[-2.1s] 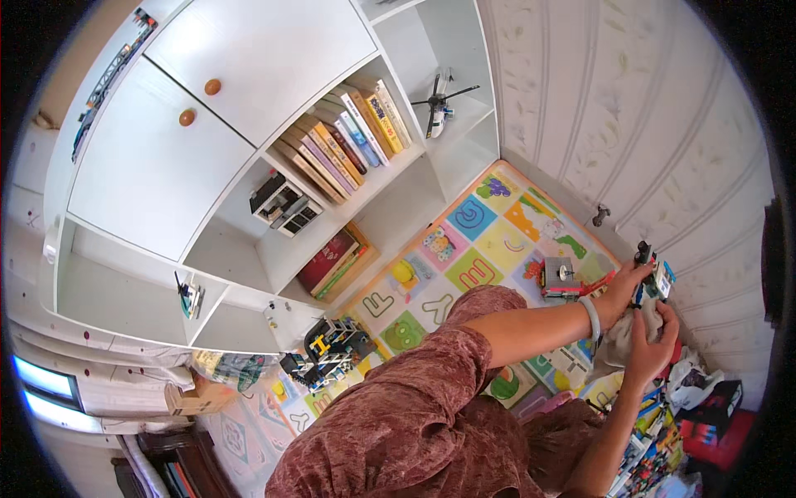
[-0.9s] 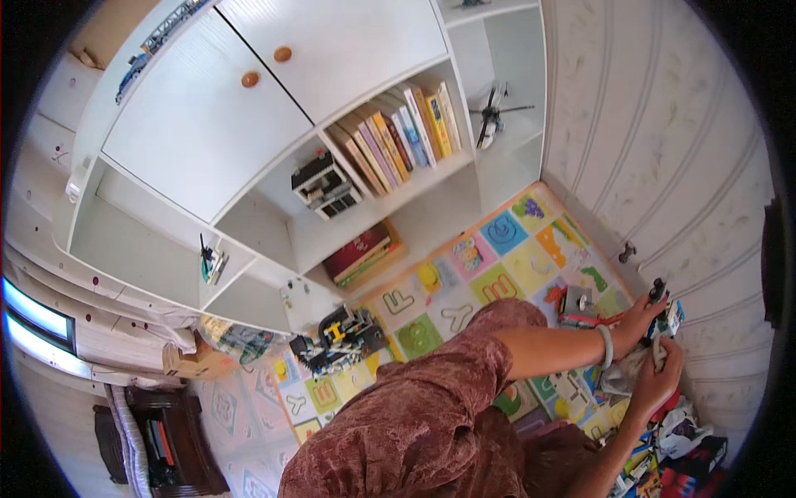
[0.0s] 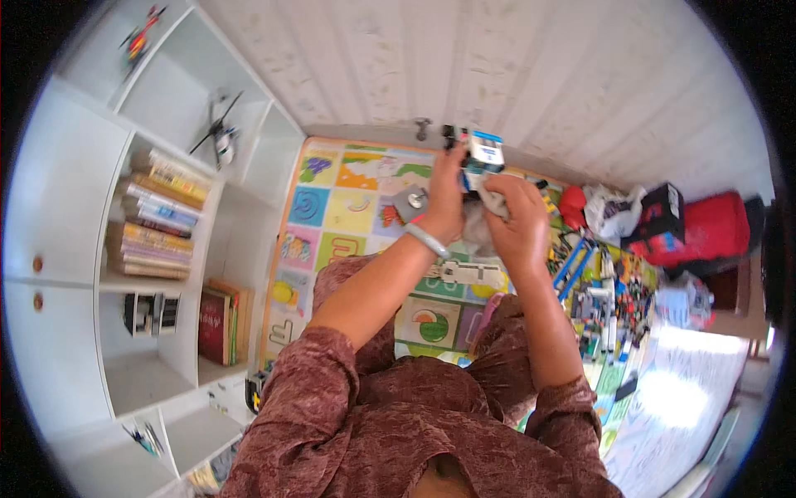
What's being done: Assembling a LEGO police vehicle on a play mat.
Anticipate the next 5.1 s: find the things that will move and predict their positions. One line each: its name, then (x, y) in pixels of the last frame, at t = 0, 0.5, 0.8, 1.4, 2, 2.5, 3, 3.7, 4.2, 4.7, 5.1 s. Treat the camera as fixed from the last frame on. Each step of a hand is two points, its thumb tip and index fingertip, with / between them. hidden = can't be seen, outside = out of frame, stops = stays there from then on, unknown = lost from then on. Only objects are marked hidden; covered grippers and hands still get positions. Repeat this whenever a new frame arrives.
LEGO police truck cab: (479, 156) (483, 158) (487, 159) (480, 167) (481, 179) (492, 178) (487, 176) (488, 180) (479, 186) (492, 222) (484, 228)
grey cleaning cloth: (483, 214) (488, 201) (493, 207) (518, 239) (511, 244) (505, 243) (510, 240) (520, 233) (528, 246) (530, 217) (539, 203)
left hand: (452, 144)/(472, 147) (467, 148)/(481, 152) (465, 148)/(484, 154) (462, 144)/(490, 153) (463, 153)/(485, 158) (482, 163)/(491, 161) (479, 163)/(482, 152) (479, 162)/(487, 159) (472, 161)/(487, 164) (493, 188)/(506, 195) (489, 193)/(501, 199)
right hand: (493, 212)/(492, 188) (488, 223)/(487, 199) (494, 221)/(494, 201) (528, 218)/(535, 201) (518, 225)/(527, 208) (509, 235)/(518, 214) (515, 232)/(517, 213) (528, 227)/(537, 204) (541, 225)/(548, 206) (531, 225)/(533, 204) (524, 224)/(524, 203)

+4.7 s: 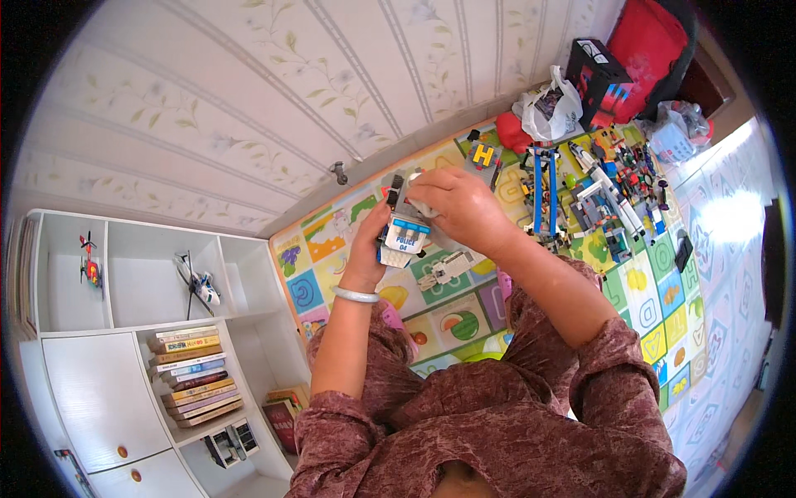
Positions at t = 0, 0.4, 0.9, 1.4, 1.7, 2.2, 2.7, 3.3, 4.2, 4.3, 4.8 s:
grey cleaning cloth: (425, 203) (427, 183) (442, 232) (421, 198) (458, 213) (456, 224) (451, 212) (450, 217) (451, 206) (444, 200) (445, 229)
right hand: (435, 208)/(416, 192) (430, 210)/(411, 196) (430, 211)/(409, 200) (427, 211)/(412, 202) (444, 178)/(436, 163) (435, 194)/(430, 180) (439, 187)/(429, 174) (444, 182)/(434, 163) (439, 176)/(435, 160) (429, 188)/(421, 173) (425, 201)/(416, 187)

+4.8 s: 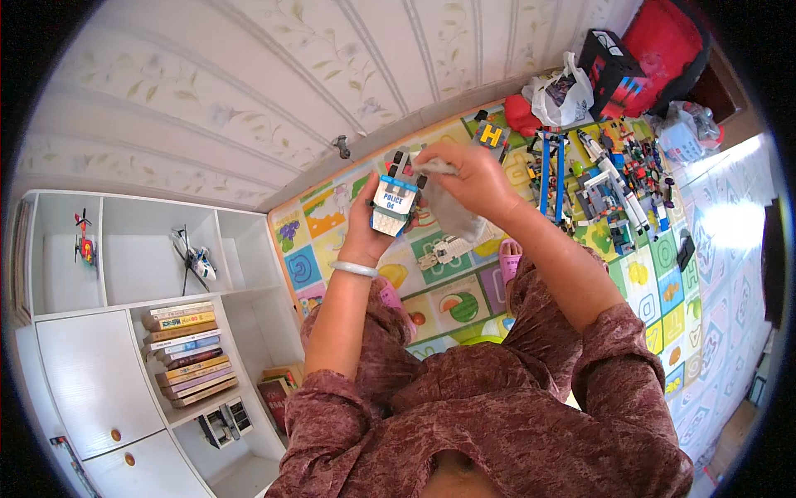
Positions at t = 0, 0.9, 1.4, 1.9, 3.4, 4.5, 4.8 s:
LEGO police truck cab: (396, 198) (400, 198) (379, 193) (385, 198) (307, 181) (379, 283) (399, 283)
grey cleaning cloth: (453, 205) (455, 175) (442, 194) (434, 197) (423, 324) (426, 287) (408, 255)
left hand: (372, 172)/(411, 178) (372, 173)/(411, 176) (354, 171)/(395, 170) (363, 170)/(402, 176) (283, 177)/(313, 157) (371, 271)/(379, 275) (392, 273)/(400, 276)
right hand: (434, 176)/(424, 160) (441, 160)/(432, 143) (441, 174)/(425, 159) (419, 187)/(404, 174) (482, 298)/(479, 287) (463, 287)/(466, 289) (446, 278)/(447, 285)

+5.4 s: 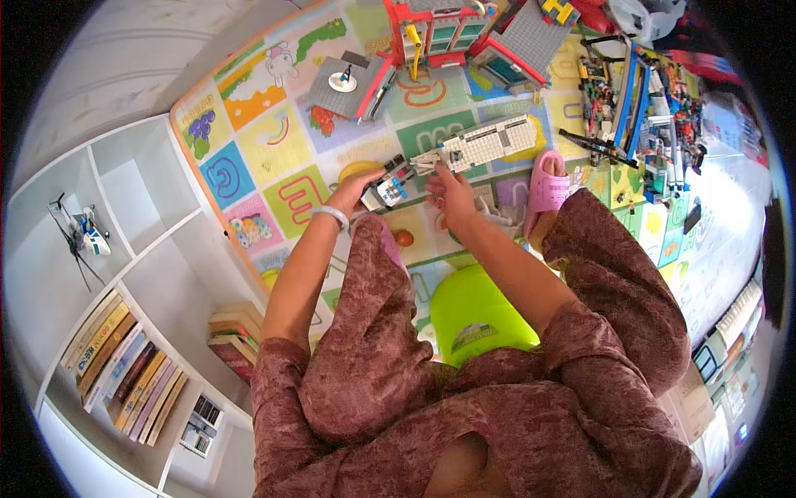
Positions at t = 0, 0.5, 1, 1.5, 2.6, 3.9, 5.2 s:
LEGO police truck cab: (387, 186) (387, 175) (415, 157) (421, 168) hidden (391, 183) (391, 183)
left hand: (381, 170)/(387, 176) (391, 182)/(377, 172) (421, 165)/(414, 142) (418, 159)/(422, 147) (429, 161)/(435, 151) (438, 182)/(439, 174) (437, 223)/(437, 216)
right hand: (440, 165)/(441, 171) (484, 142)/(486, 149) (492, 142)/(490, 147) (434, 160)/(437, 171) (448, 181)/(446, 186) (466, 181)/(466, 179) (473, 168)/(469, 161)

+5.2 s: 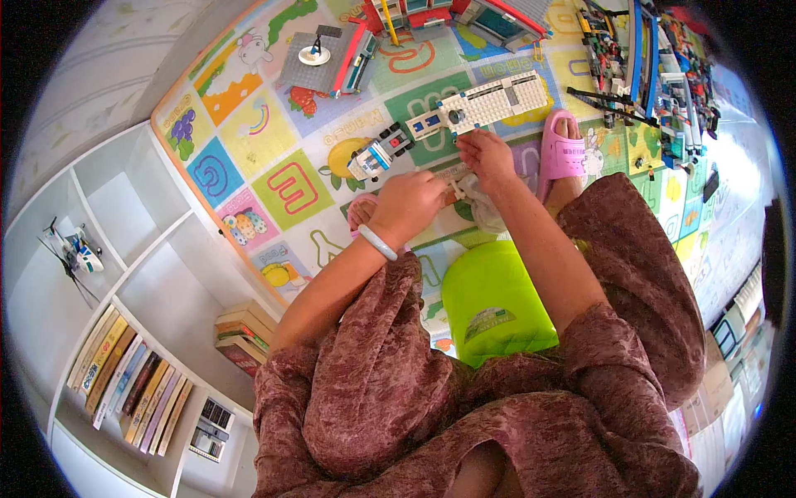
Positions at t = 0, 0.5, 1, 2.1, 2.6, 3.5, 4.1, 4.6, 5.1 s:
LEGO police truck cab: (378, 152) (379, 152) (383, 151) (385, 146) (381, 144) (348, 156) (320, 154) (341, 160) (333, 162)
white LEGO police trailer: (485, 103) (483, 106) (481, 97) (475, 80) (473, 82) (482, 86) (477, 91) (489, 90) (516, 93)
left hand: (438, 198)/(438, 190) (382, 170)/(357, 136) (389, 180)/(367, 137) (384, 163)/(372, 130) (382, 163)/(367, 129) (342, 169)/(347, 142) (303, 178)/(325, 137) (343, 191)/(340, 140) (352, 187)/(348, 133)
right hand: (474, 134)/(469, 128) (517, 93)/(496, 100) (504, 78)/(492, 88) (483, 65)/(484, 76) (488, 63)/(485, 73) (512, 71)/(498, 81) (511, 78)/(492, 89) (528, 78)/(498, 78) (559, 78)/(510, 66)

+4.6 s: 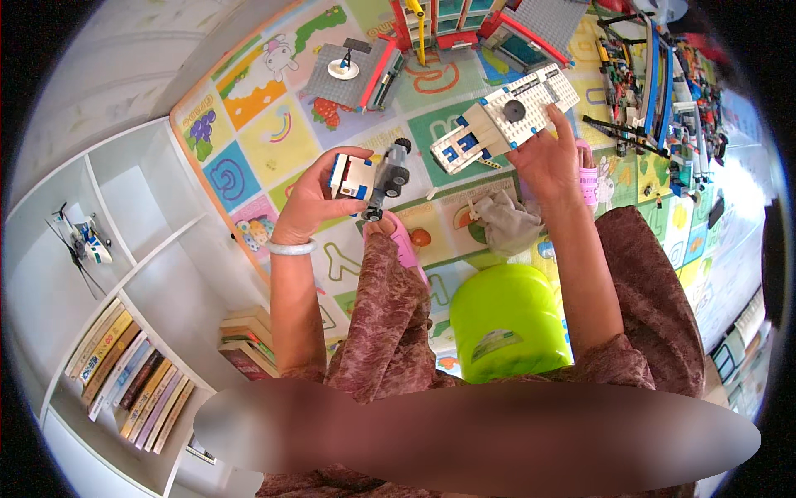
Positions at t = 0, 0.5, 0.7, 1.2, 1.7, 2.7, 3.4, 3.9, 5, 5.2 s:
LEGO police truck cab: (371, 178) (379, 174) (385, 174) (391, 173) (394, 175) (392, 171) (406, 161) stops
white LEGO police trailer: (511, 116) (538, 121) (557, 115) (609, 109) (628, 115) (543, 123) (536, 112) (502, 124) stops
left hand: (366, 206)/(365, 155) (375, 204)/(374, 149) (378, 205)/(379, 150) (382, 206)/(383, 152) (385, 208)/(385, 152) (384, 199)/(380, 148) (396, 182)/(391, 142) (405, 177)/(403, 149) (407, 176)/(401, 149) (413, 175)/(401, 147)
right hand: (549, 106)/(520, 104) (579, 109)/(533, 93) (593, 108)/(552, 85) (614, 101)/(569, 79) (625, 105)/(541, 92) (590, 118)/(555, 102) (576, 118)/(547, 107) (527, 122)/(513, 113) stops

